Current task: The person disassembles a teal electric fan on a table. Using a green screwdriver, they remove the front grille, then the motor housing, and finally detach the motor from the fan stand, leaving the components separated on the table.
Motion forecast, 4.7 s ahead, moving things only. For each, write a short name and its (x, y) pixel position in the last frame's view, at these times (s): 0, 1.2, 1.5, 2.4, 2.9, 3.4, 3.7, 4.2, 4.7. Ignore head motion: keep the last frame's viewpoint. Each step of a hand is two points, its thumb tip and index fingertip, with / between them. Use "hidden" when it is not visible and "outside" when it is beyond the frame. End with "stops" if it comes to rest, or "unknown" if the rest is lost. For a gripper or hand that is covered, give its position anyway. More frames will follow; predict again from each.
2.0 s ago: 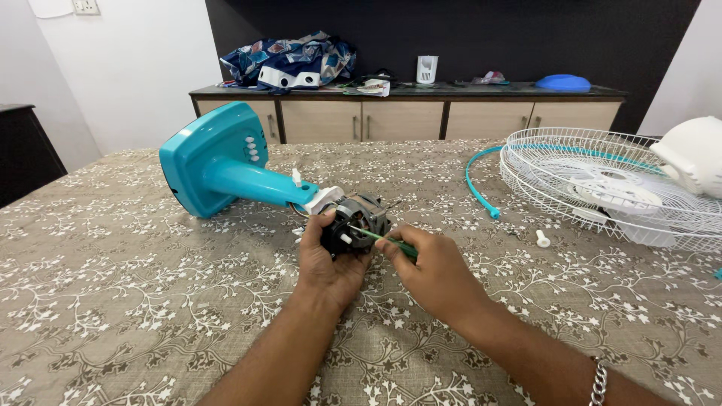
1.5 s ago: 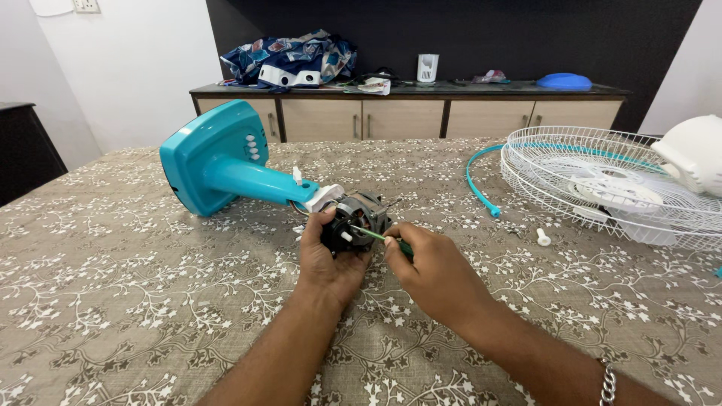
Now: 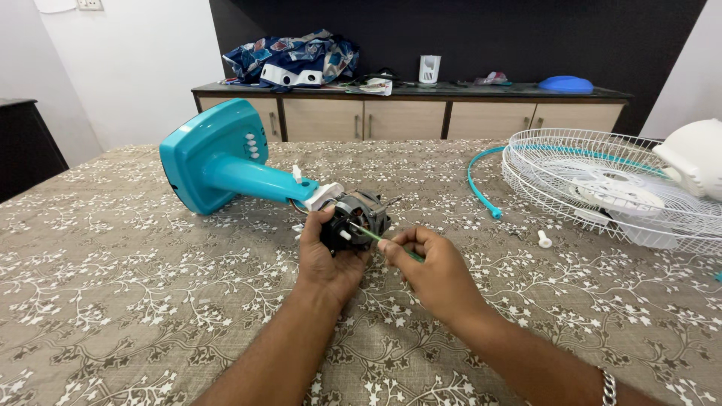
right hand: (385, 243)/(390, 255) (381, 256)/(379, 255) (379, 251)/(374, 244) (386, 235)/(395, 241) (383, 234)/(390, 237) (387, 234)/(393, 232) (386, 239)/(392, 233) (388, 240)/(390, 246) (380, 245)/(388, 253)

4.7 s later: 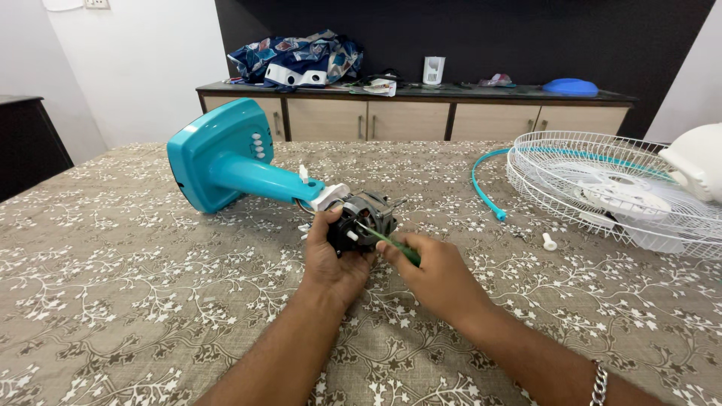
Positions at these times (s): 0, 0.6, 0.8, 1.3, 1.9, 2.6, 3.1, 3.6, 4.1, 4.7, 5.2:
green screwdriver: (391, 242) (395, 237) (390, 235) (392, 235) (382, 240) (361, 268) (362, 269) (369, 274) (373, 265) (373, 259) (363, 262)
right hand: (386, 246)/(394, 254) (389, 239)/(399, 233) (394, 234)/(400, 231) (399, 234)/(403, 225) (390, 245)/(389, 250) (369, 267)/(371, 288) (369, 269)/(365, 288) (373, 264)/(372, 281) (369, 268)/(370, 264) (372, 268)/(372, 259) (370, 265)/(372, 268)

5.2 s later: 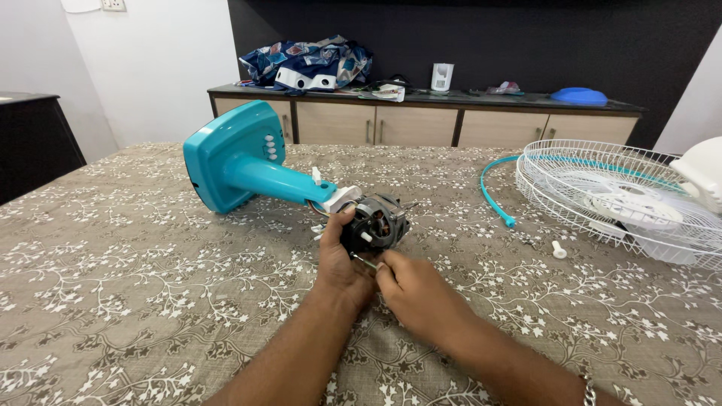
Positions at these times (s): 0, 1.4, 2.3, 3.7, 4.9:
left hand: (350, 210)/(364, 207) (352, 207)/(371, 211) (353, 209)/(372, 213) (336, 224)/(356, 229) (354, 258)/(345, 243)
right hand: (379, 269)/(381, 272) (380, 267)/(380, 269) (376, 270)/(378, 286) (374, 261)/(366, 275) (383, 267)/(373, 283)

